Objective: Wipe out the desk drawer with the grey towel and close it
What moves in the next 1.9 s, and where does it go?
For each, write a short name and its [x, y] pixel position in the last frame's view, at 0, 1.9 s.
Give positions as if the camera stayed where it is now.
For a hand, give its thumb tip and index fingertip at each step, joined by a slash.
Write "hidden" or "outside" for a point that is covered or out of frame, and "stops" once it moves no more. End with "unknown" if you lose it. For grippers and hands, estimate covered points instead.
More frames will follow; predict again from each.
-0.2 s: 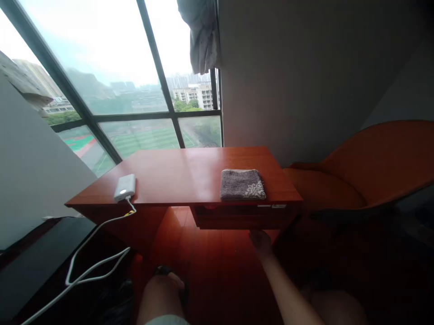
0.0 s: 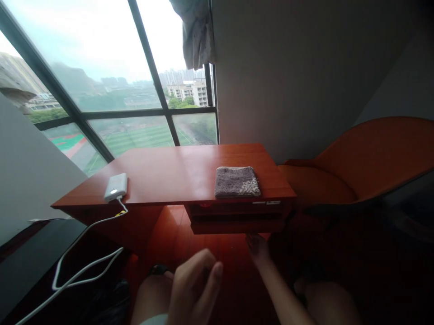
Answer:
wooden desk drawer: [237, 225] [246, 273]
left hand: [217, 271]/[218, 279] [244, 202]/[245, 182]
right hand: [253, 236]/[254, 232] [345, 304]/[350, 292]

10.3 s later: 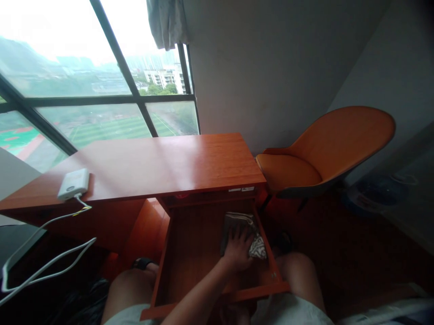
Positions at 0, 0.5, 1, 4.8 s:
grey patterned towel: [243, 236] [205, 246] [220, 246] [239, 209]
left hand: [255, 261]/[255, 234] [204, 272]/[217, 244] [224, 273]/[232, 247] [252, 204]/[249, 200]

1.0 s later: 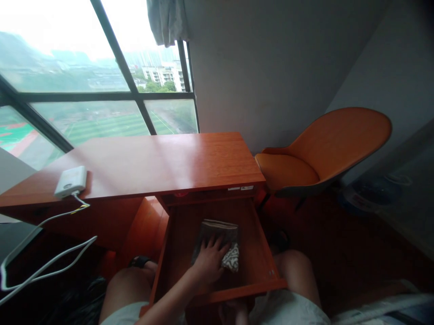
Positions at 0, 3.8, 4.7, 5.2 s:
grey patterned towel: [219, 245] [238, 208] stops
left hand: [223, 271]/[231, 245] [251, 203]/[248, 199] [249, 207]/[249, 198] [251, 204]/[251, 196]
right hand: [237, 290]/[235, 286] [241, 277]/[238, 272] [262, 252]/[258, 252] [280, 244]/[283, 243]

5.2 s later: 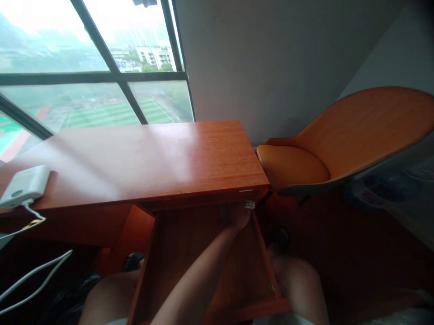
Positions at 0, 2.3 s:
grey patterned towel: [237, 210] [242, 221]
left hand: [249, 208]/[250, 198] [255, 232]/[254, 219]
right hand: [282, 251]/[285, 251] [252, 266]/[251, 260]

